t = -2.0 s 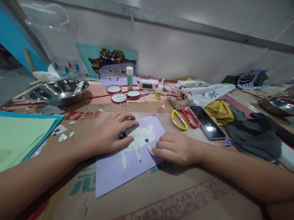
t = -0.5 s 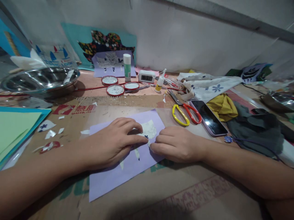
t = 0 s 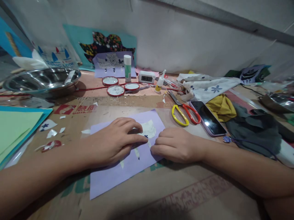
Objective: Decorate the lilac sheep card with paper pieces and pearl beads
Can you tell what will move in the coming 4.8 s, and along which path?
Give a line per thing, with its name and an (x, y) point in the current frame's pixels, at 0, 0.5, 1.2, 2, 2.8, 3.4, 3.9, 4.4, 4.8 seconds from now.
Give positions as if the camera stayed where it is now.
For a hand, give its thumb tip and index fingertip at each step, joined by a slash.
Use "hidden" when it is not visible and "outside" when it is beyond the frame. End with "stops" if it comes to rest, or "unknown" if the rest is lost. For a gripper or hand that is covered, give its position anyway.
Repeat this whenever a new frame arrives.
lilac sheep card: (129, 155) (129, 155) (129, 155) (129, 155) (134, 143) (140, 132) (141, 133) (141, 131) (143, 127)
left hand: (132, 143)/(148, 143) (131, 144)/(147, 144) (131, 144)/(148, 143) (131, 145)/(148, 144) (123, 123)/(126, 114) (112, 112)/(115, 103) (121, 122)/(124, 117) (114, 114)/(116, 112) (72, 89)/(65, 82)
right hand: (157, 151)/(155, 152) (156, 151)/(154, 152) (156, 151)/(154, 152) (160, 157)/(155, 160) (155, 118)/(153, 106) (161, 113)/(160, 97) (160, 115)/(156, 100) (159, 113)/(154, 101) (159, 112)/(156, 103)

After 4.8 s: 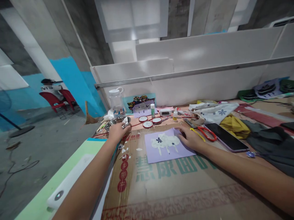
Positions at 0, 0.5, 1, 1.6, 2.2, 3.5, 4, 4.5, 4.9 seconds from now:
white sticker sheet: (125, 123) (127, 122) (126, 122) (142, 120) (152, 118) (122, 123) (128, 123) stops
left hand: (127, 127)/(124, 124) (127, 126)/(122, 124) (125, 124)/(123, 122) (132, 116)/(132, 119) (150, 124)/(148, 124) (123, 119)/(120, 117) (123, 120)/(121, 118) (122, 121)/(120, 119) (119, 116)/(117, 115)

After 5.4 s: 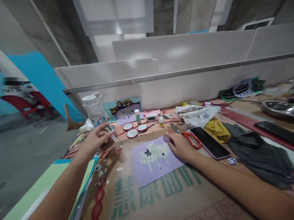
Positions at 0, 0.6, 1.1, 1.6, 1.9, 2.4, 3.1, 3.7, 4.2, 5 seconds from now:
strip of pearl beads: (112, 134) (136, 175) (137, 177) (138, 177) (140, 178) (140, 179) (138, 179) (137, 179) (137, 178) (139, 175)
thin roll of white tape: hidden hidden hidden hidden hidden hidden hidden (193, 121) (181, 120) (148, 135)
left hand: (115, 133)/(110, 126) (135, 159)/(129, 167) (137, 160)/(131, 170) (139, 160)/(132, 171) (139, 160)/(134, 171) (139, 160)/(134, 171) (139, 163)/(133, 172) (139, 162)/(133, 172) (137, 160)/(130, 170) (140, 145)/(143, 151)
right hand: (169, 142)/(164, 136) (168, 140)/(170, 142) (188, 120)/(184, 120) (193, 124)/(194, 125) (182, 131)/(177, 127) (191, 126)/(191, 123) (199, 124)/(200, 122) (187, 122)/(189, 119) (187, 111)/(186, 116) (154, 131)/(156, 126)

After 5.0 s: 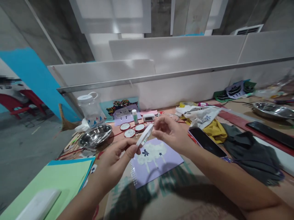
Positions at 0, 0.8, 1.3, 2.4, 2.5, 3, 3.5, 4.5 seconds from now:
red and yellow scissors: (191, 136) (191, 136) (191, 136) (191, 136) (191, 136) (191, 136) (176, 137) (187, 120)
thin roll of white tape: (145, 136) (144, 143) (147, 166) (150, 146) (150, 145) (140, 140) (137, 142) (127, 136)
left hand: (137, 146)/(139, 152) (137, 145)/(139, 142) (146, 151)/(151, 153) (141, 151)/(136, 149) (142, 152)/(137, 147) (139, 150)/(135, 127) (133, 145)/(124, 121) (128, 145)/(115, 119)
right hand: (151, 132)/(153, 127) (150, 148)/(144, 141) (150, 154)/(138, 148) (150, 134)/(149, 136) (149, 134)/(149, 136) (156, 132)/(153, 128) (177, 139)/(171, 125) (186, 122)/(182, 112)

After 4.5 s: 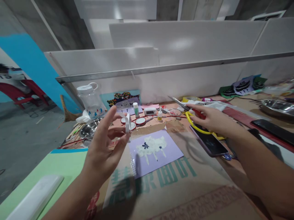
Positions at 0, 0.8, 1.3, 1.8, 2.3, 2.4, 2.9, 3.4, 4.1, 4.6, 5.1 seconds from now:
red and yellow scissors: (191, 114) (175, 139) (175, 140) (175, 140) (174, 134) (173, 134) (178, 129) (188, 122) (154, 128) (144, 136) (143, 135)
thin roll of white tape: (128, 128) (141, 139) (142, 142) (142, 142) (139, 136) (139, 134) (158, 141) (168, 134) (180, 126) stops
short piece of white tape: hidden hidden hidden hidden (136, 121) (132, 117) (141, 121) (142, 125) (140, 123) (139, 132) (138, 133)
left hand: (128, 137)/(115, 109) (140, 144)/(131, 114) (142, 146)/(134, 115) (143, 144)/(133, 115) (139, 138)/(122, 109) (137, 137)/(118, 108) (141, 133)/(132, 114) (135, 130)/(132, 116) (137, 136)/(137, 124) (138, 139)/(142, 137) (138, 140)/(139, 142)
right hand: (189, 117)/(186, 106) (171, 148)/(168, 135) (169, 149)/(169, 137) (171, 142)/(169, 135) (171, 143)/(169, 130) (172, 139)/(168, 129) (169, 137)/(166, 128) (171, 127)/(171, 117) (143, 130)/(145, 118) (140, 138)/(138, 126) (141, 140)/(136, 127)

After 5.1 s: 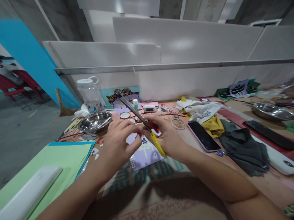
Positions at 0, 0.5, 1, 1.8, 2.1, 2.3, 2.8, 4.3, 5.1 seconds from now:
red and yellow scissors: (148, 126) (149, 129) (149, 149) (149, 149) (149, 149) (149, 149) (149, 149) (149, 150) (164, 131)
short piece of white tape: (140, 127) (122, 120) (126, 122) (126, 121) (125, 121) (125, 121) (125, 121) (125, 121) (144, 137)
left hand: (139, 133)/(140, 135) (121, 120)/(117, 126) (125, 123)/(123, 126) (126, 123)/(124, 127) (127, 123)/(123, 127) (127, 123)/(123, 127) (126, 124)/(123, 127) (126, 123)/(123, 126) (140, 138)/(140, 141)
right hand: (142, 134)/(139, 121) (149, 136)/(142, 132) (147, 160)/(142, 153) (146, 160)/(143, 154) (145, 161)/(143, 154) (145, 160)/(143, 154) (143, 160)/(143, 154) (142, 162)/(142, 155) (151, 137)/(152, 128)

